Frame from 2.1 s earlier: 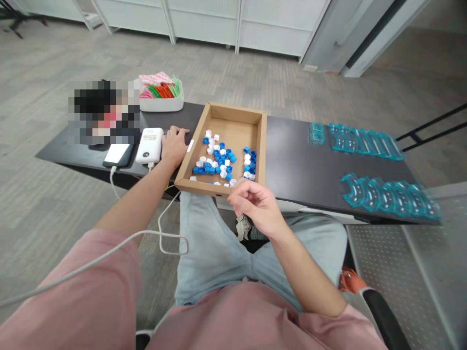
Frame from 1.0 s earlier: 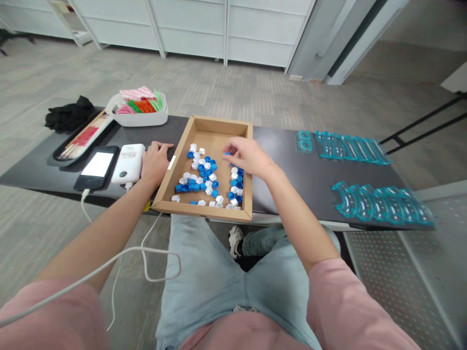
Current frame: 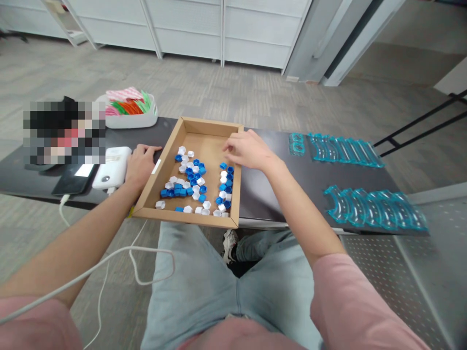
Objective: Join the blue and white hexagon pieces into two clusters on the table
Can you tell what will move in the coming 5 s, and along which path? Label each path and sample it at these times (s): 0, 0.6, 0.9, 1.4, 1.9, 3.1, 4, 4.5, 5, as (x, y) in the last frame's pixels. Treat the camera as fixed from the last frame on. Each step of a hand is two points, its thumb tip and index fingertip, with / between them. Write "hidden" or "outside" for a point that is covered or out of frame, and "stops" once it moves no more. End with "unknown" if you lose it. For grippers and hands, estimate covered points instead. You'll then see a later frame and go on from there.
blue hexagon piece: hidden (219, 146) (267, 140) (262, 150) (261, 149) hidden (259, 147) stops
white hexagon piece: hidden hidden hidden hidden hidden hidden hidden (255, 158) (251, 168)
right hand: (226, 155)/(224, 154) (217, 151)/(216, 149) (263, 143)/(260, 138) (259, 155)/(256, 149) (255, 155)/(253, 147) (237, 151)/(236, 152) (198, 176)/(193, 175) (248, 158)/(250, 157) (251, 172)/(249, 166)

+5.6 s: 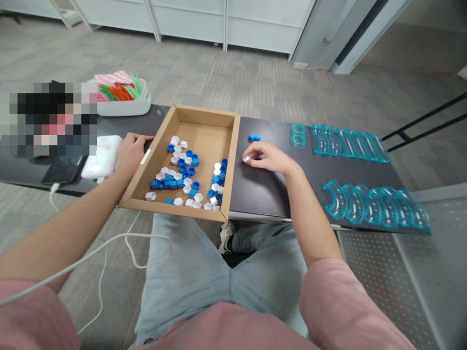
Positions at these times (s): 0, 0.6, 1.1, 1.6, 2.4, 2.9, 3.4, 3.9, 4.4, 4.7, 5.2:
white hexagon piece: hidden hidden (218, 165) (254, 146) (251, 162) stops
white hexagon piece: hidden hidden hidden hidden hidden (214, 175) (216, 175) (236, 144) (254, 173) (253, 171) (251, 169)
left hand: (152, 148)/(150, 138) (154, 148)/(151, 138) (162, 151)/(156, 137) (156, 146)/(153, 138) (151, 147)/(150, 138) (152, 147)/(151, 137) (156, 148)/(155, 138) (156, 148)/(154, 137) (151, 146)/(151, 138) stops
right hand: (246, 165)/(244, 161) (242, 149)/(246, 147) (221, 168)/(215, 169) (249, 148)/(255, 143) (250, 168)/(247, 159) (247, 155)/(246, 151) (217, 177)/(213, 177) (234, 151)/(230, 146) (252, 177)/(255, 174) (253, 175)/(253, 173) (250, 172)/(251, 171)

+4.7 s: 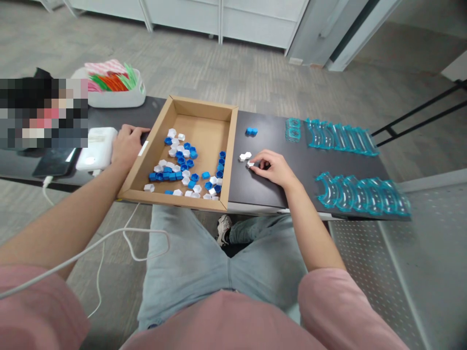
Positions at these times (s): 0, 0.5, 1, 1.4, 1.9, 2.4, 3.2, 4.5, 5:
blue hexagon piece: hidden hidden hidden hidden hidden (202, 156) (260, 132) (256, 133) (256, 133)
right hand: (250, 167)/(250, 166) (247, 165)/(248, 164) (247, 164)/(247, 162) (247, 165)/(248, 160) (223, 165)/(220, 165) (204, 159)/(199, 164) (258, 135)/(256, 131) (254, 130)/(258, 124) (195, 179)/(192, 180)

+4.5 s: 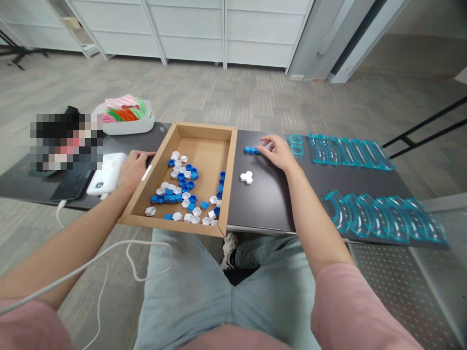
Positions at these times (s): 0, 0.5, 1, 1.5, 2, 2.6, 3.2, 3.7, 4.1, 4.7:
blue hexagon piece: hidden (194, 198) (232, 147) (269, 141) (264, 150) stops
blue hexagon piece: hidden hidden hidden hidden hidden hidden hidden (197, 174) (204, 159) (270, 137)
right hand: (255, 149)/(259, 142) (196, 200)/(192, 202) (228, 154)/(229, 149) (265, 147)/(267, 137) (261, 154)/(260, 147) (261, 155)/(262, 146) (260, 147)/(259, 144) (198, 176)/(192, 179) (204, 164)/(194, 160) (267, 142)/(266, 136)

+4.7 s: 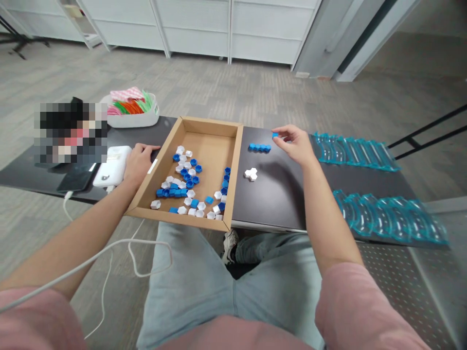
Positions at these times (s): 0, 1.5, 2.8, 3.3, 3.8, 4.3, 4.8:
blue hexagon piece: (275, 135) (272, 149) hidden hidden hidden hidden (272, 150)
blue hexagon piece: hidden hidden (245, 136) (262, 154) (259, 153) stops
right hand: (272, 140)/(271, 134) (272, 154)/(268, 143) (243, 138)/(237, 135) (261, 158)/(263, 154) (256, 156)/(257, 154) (258, 155)/(260, 153) (258, 155)/(260, 150)

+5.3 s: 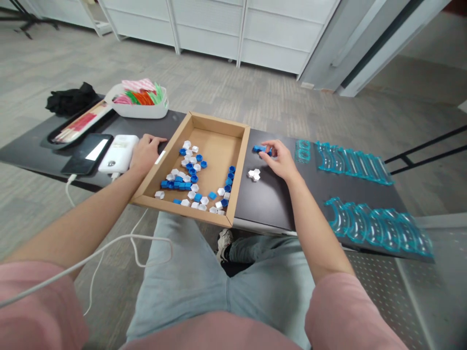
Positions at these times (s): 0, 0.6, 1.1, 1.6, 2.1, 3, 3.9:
blue hexagon piece: hidden (206, 159) (267, 149) (256, 156) (257, 154) stops
right hand: (259, 152)/(259, 146) (206, 161)/(199, 159) (264, 151)/(267, 148) (253, 160)/(254, 156) (255, 157)/(257, 151) (256, 156)/(257, 152) (257, 153)/(258, 151)

